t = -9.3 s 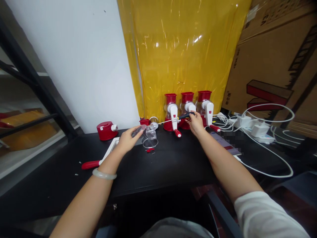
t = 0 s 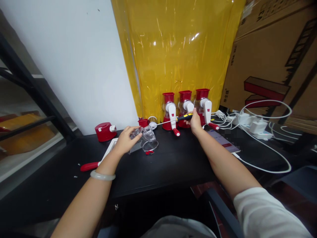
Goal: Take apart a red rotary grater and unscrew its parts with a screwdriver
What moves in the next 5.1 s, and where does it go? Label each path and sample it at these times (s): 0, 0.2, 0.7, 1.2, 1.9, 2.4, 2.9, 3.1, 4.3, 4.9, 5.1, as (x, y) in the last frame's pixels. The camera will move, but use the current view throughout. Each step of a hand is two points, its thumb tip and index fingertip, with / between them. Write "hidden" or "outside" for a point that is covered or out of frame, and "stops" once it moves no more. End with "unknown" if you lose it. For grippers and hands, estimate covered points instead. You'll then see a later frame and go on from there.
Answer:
right hand: (193, 106)/(188, 114) (188, 109)/(188, 115) (189, 113)/(190, 113) (190, 113)/(190, 113) (194, 106)/(189, 113) (188, 112)/(190, 113) (189, 115)/(191, 112) (189, 118)/(189, 112) (188, 113)/(188, 111) (188, 115)/(188, 111) (189, 112)/(189, 110)

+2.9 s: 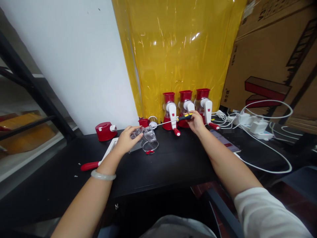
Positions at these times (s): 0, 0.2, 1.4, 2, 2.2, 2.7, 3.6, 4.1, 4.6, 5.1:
right hand: (189, 115)/(191, 112) (189, 118)/(189, 112) (188, 112)/(189, 111) (189, 115)/(189, 111) (189, 112)/(190, 110) (186, 111)/(189, 113) (192, 109)/(192, 111) (188, 111)/(190, 112) (190, 112)/(192, 112) (192, 107)/(190, 110)

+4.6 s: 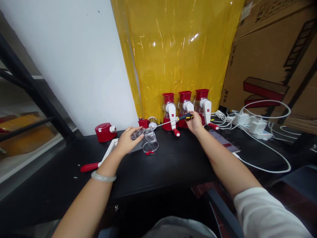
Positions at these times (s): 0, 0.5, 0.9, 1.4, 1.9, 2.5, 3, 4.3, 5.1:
left hand: (143, 135)/(142, 128) (143, 134)/(142, 128) (142, 134)/(141, 128) (142, 134)/(140, 126) (142, 134)/(139, 126) (142, 134)/(141, 128) (142, 133)/(137, 128) (140, 133)/(137, 132) (141, 133)/(139, 133)
right hand: (190, 113)/(192, 112) (192, 108)/(190, 111) (188, 110)/(190, 113) (190, 108)/(189, 114) (190, 113)/(191, 113) (189, 116)/(190, 112) (188, 111)/(187, 114) (186, 113)/(186, 115) (188, 115)/(188, 113)

